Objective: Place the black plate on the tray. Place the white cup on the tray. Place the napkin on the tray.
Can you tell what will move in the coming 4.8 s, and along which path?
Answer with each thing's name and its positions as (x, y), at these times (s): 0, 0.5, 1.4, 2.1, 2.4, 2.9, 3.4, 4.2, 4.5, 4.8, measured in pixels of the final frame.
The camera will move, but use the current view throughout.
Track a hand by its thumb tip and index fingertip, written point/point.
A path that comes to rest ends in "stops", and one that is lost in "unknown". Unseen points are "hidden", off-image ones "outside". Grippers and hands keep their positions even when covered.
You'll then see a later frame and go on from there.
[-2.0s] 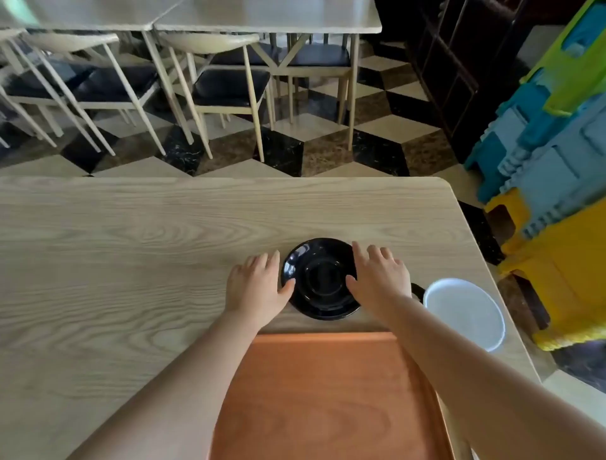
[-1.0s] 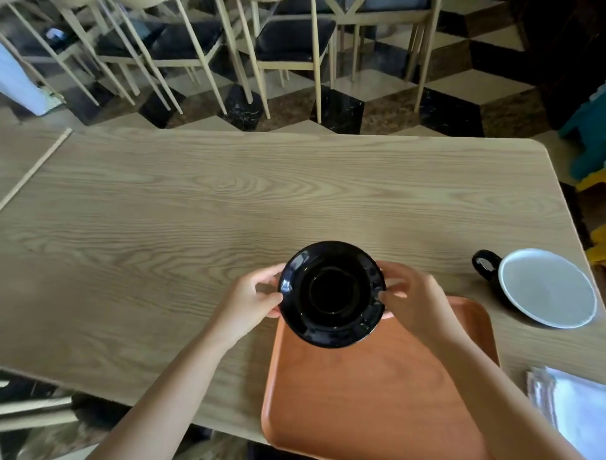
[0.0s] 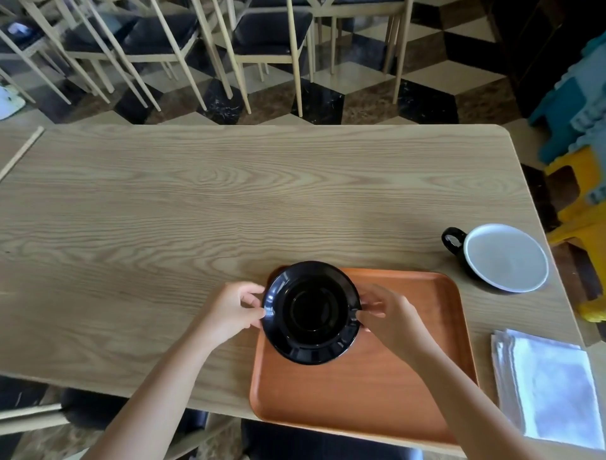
white cup with black handle: (505, 258) (505, 258) (490, 259) (434, 292) stops
folded white napkin: (547, 387) (547, 387) (547, 387) (547, 387) (547, 387) (547, 387) (547, 387) (517, 404) (460, 390) (427, 385)
left hand: (264, 312)/(265, 286) (382, 259)/(385, 237) (456, 284)/(456, 250) (407, 326)/(402, 296) (408, 324)/(400, 293) (507, 401)/(496, 348) outside/(512, 424) (494, 432)/(463, 355) (430, 434)/(455, 389) (408, 418)/(414, 368)
right hand: (360, 318)/(344, 291) (496, 292)/(500, 256) (509, 300)/(523, 257) (461, 329)/(452, 275) (464, 325)/(456, 272) (538, 387)/(541, 360) (598, 419)/(574, 391) (569, 435)/(572, 403) (509, 432)/(494, 385) (470, 417)/(452, 372)

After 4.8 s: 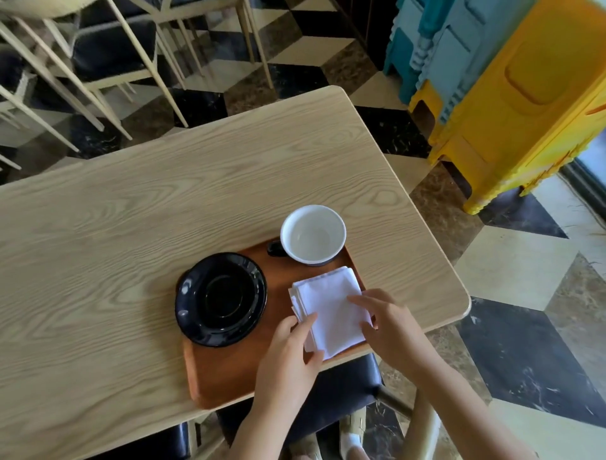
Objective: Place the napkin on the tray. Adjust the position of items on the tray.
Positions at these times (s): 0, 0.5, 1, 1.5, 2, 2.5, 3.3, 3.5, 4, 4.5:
black plate: (221, 299) (221, 299) (221, 299) (223, 298) (226, 315) stops
white cup with black handle: (312, 235) (312, 235) (312, 235) (312, 235) (312, 235) (312, 235) (314, 234) (314, 235) (300, 244) (301, 248)
left hand: (322, 343)/(315, 303) (321, 354)/(315, 318) (285, 349)/(283, 310) (213, 372)/(209, 339) (219, 395)/(215, 357) (220, 398)/(217, 362) (294, 261)/(277, 237) (295, 248)/(284, 246) (275, 253)/(271, 256) (272, 259)/(269, 251)
right hand: (365, 318)/(346, 292) (349, 320)/(348, 302) (304, 335)/(305, 307) (262, 343)/(255, 318) (259, 360)/(259, 335) (261, 362)/(261, 339) (335, 241)/(339, 208) (339, 243)/(336, 214) (333, 250)/(321, 223) (334, 254)/(320, 225)

